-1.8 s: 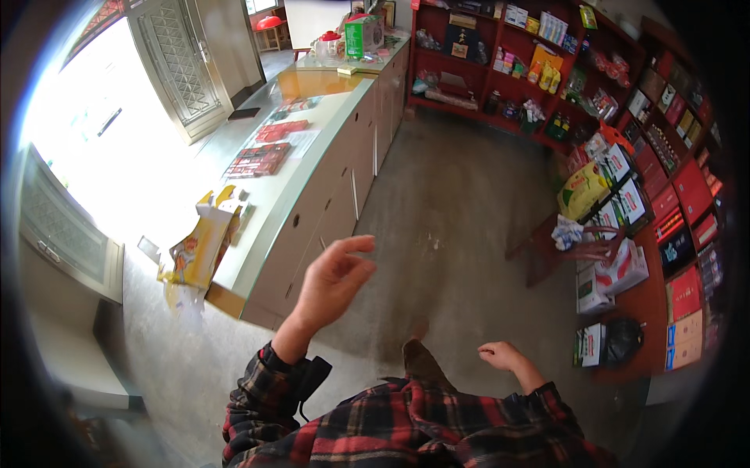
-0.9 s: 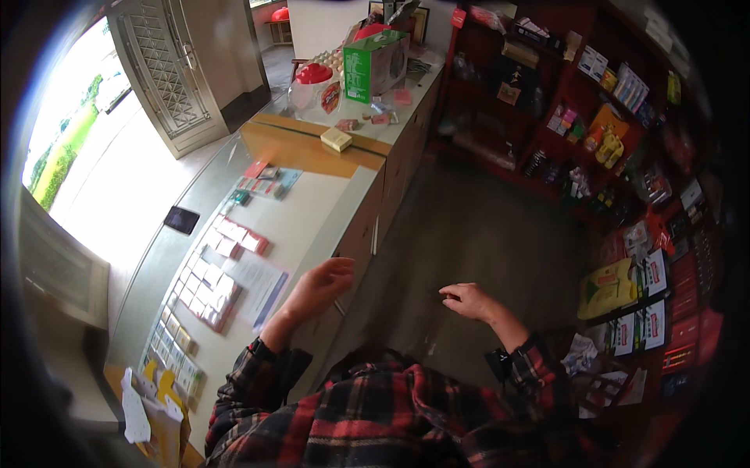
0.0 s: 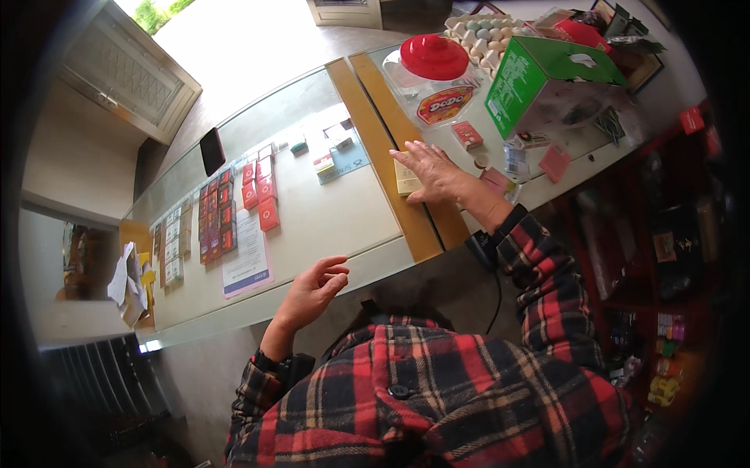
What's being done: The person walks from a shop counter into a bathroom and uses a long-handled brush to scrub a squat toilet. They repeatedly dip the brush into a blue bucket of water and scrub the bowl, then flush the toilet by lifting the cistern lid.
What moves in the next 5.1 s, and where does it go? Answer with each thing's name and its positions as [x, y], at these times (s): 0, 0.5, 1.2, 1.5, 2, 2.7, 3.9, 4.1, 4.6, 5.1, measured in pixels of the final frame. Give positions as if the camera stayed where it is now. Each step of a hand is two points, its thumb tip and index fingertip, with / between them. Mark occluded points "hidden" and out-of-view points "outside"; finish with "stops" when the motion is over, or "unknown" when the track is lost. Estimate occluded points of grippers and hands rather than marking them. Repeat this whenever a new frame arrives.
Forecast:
small pale yellow box: [407, 177] [486, 160] [455, 178] [436, 180] [398, 196] [377, 226] [394, 244] [404, 241] [498, 261] [501, 259]
white drop-down cabinet door: [531, 209] [531, 209] [531, 209] [531, 209] [531, 209] [531, 209] [531, 209] [531, 209] [531, 209] [547, 221]
left hand: [342, 277]/[345, 262] [361, 249]/[364, 235] [357, 246]/[365, 233] [351, 245]/[359, 234] [346, 231]/[361, 226] [360, 237]/[375, 235] [374, 242]/[382, 236] [383, 240]/[389, 236] [482, 262]/[476, 260] [488, 260]/[480, 259]
right hand: [412, 196]/[393, 152] [492, 199]/[489, 123] [504, 173]/[457, 148] [445, 211]/[454, 142] [397, 239]/[417, 135] [398, 211]/[409, 180] [441, 240]/[437, 225] [510, 228]/[502, 223] [530, 209]/[529, 202] [537, 230]/[535, 223]

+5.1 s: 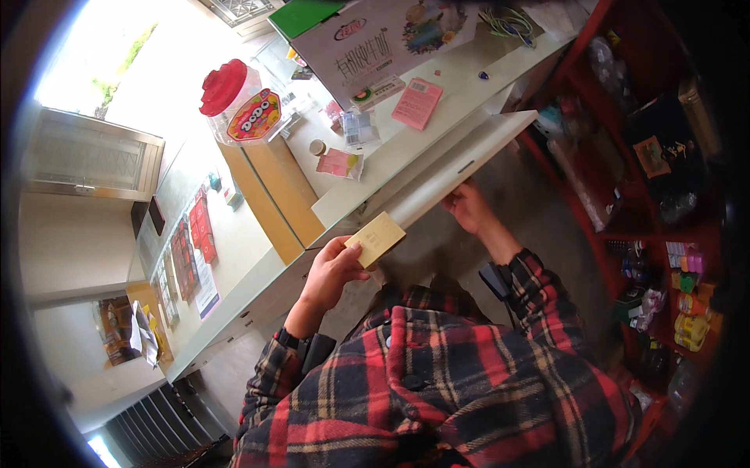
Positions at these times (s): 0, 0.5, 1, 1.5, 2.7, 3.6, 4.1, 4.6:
small pale yellow box: [376, 239] [400, 181] hidden hidden hidden hidden hidden hidden
white drop-down cabinet door: [457, 170] [456, 188] [454, 193] [455, 193] [419, 184] hidden hidden hidden
left hand: [357, 245]/[363, 243] [390, 182]/[391, 181] [375, 165]/[375, 163] [385, 176]/[383, 174] [340, 281]/[334, 268] [244, 389]/[240, 381] [235, 419]/[234, 415] [216, 429]/[217, 426]
right hand: [452, 182]/[451, 174] [471, 231]/[464, 220] [469, 237]/[462, 223] [471, 236]/[464, 226] [445, 167]/[437, 155] [268, 339]/[274, 333] [221, 400]/[227, 399] [208, 421]/[210, 416]

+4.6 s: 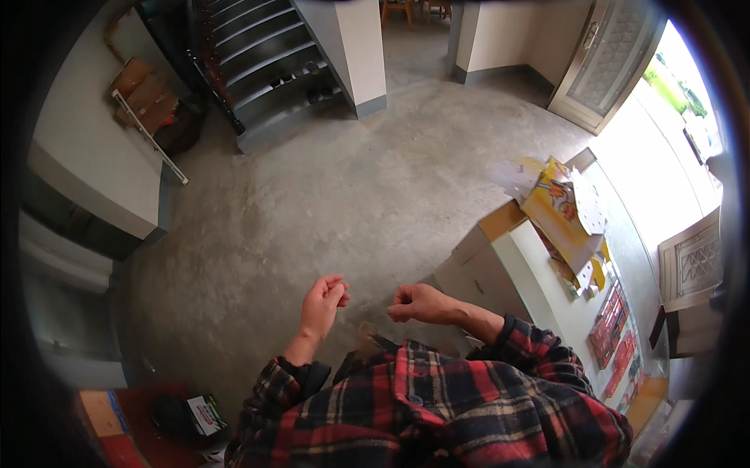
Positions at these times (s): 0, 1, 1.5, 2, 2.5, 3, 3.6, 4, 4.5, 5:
left hand: [340, 284]/[341, 277] [362, 93]/[364, 95] [491, 80]/[495, 84] [538, 80]/[539, 83] [617, 133]/[617, 138] [648, 162]/[647, 165] [693, 246]/[687, 251] [703, 277]/[699, 280] [705, 313]/[702, 318] unknown
right hand: [390, 311]/[398, 312] [429, 98]/[427, 109] [490, 91]/[485, 99] [565, 106]/[560, 112] [600, 165]/[595, 167] [648, 188]/[644, 190] [685, 229]/[684, 231] [704, 254]/[700, 261] [710, 299]/[706, 301] unknown

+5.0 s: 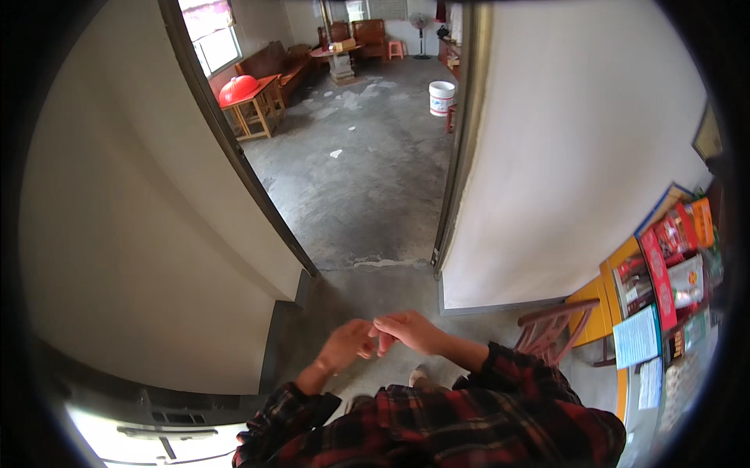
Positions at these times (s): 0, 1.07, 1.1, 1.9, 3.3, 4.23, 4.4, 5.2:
left hand: [369, 329]/[376, 329] [338, 125]/[340, 129] [330, 124]/[333, 127] [402, 80]/[405, 84] [460, 62]/[462, 66] [516, 68]/[516, 72] [524, 68]/[524, 71] [560, 75]/[561, 79]
right hand: [377, 319]/[371, 335] [368, 117]/[365, 126] [368, 113]/[366, 121] [429, 95]/[427, 100] [480, 77]/[478, 80] [517, 86]/[515, 88] [528, 86]/[527, 88] [552, 90]/[551, 92]

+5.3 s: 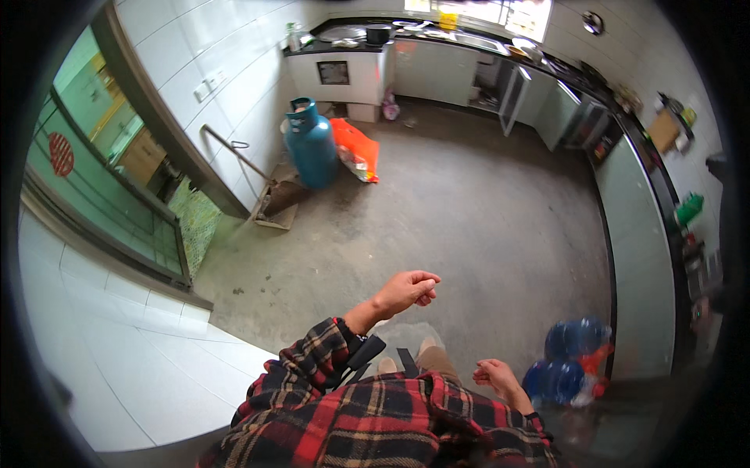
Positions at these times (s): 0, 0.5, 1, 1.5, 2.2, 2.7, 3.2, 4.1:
left hand: [433, 282]/[439, 282] [279, 247]/[283, 245] [204, 231]/[209, 231] [151, 210]/[156, 210] [127, 194]/[131, 195] [128, 193]/[131, 195] [127, 206]/[130, 211] [143, 192]/[150, 198]
right hand: [483, 360]/[477, 363] [402, 188]/[405, 195] [266, 199]/[272, 205] [210, 183]/[215, 187] [162, 193]/[167, 197] [147, 183]/[148, 187] [160, 158]/[161, 161] [159, 128]/[164, 127]

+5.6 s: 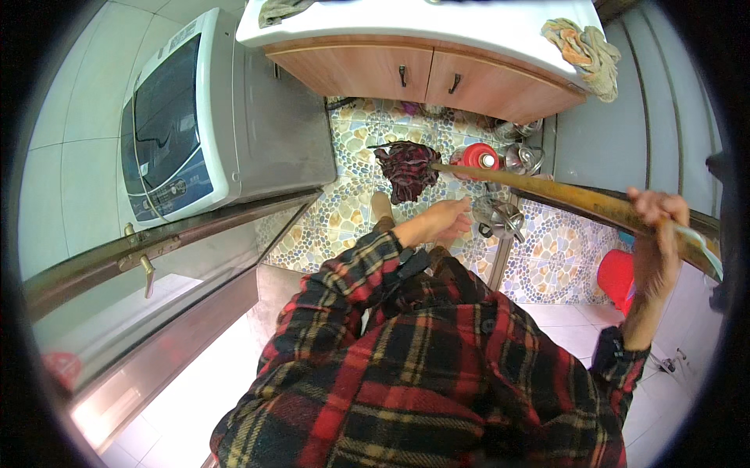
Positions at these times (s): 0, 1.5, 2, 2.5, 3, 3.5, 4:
wooden-handled rag mop: [551, 190] [550, 176] [552, 168] [538, 191] [509, 194] [403, 104] [375, 57]
left hand: [468, 200]/[468, 213] [512, 173]/[515, 177] [551, 177]/[556, 180] [514, 177]/[526, 182] [496, 203]/[491, 184] [481, 167]/[467, 167] [481, 59]/[455, 81]

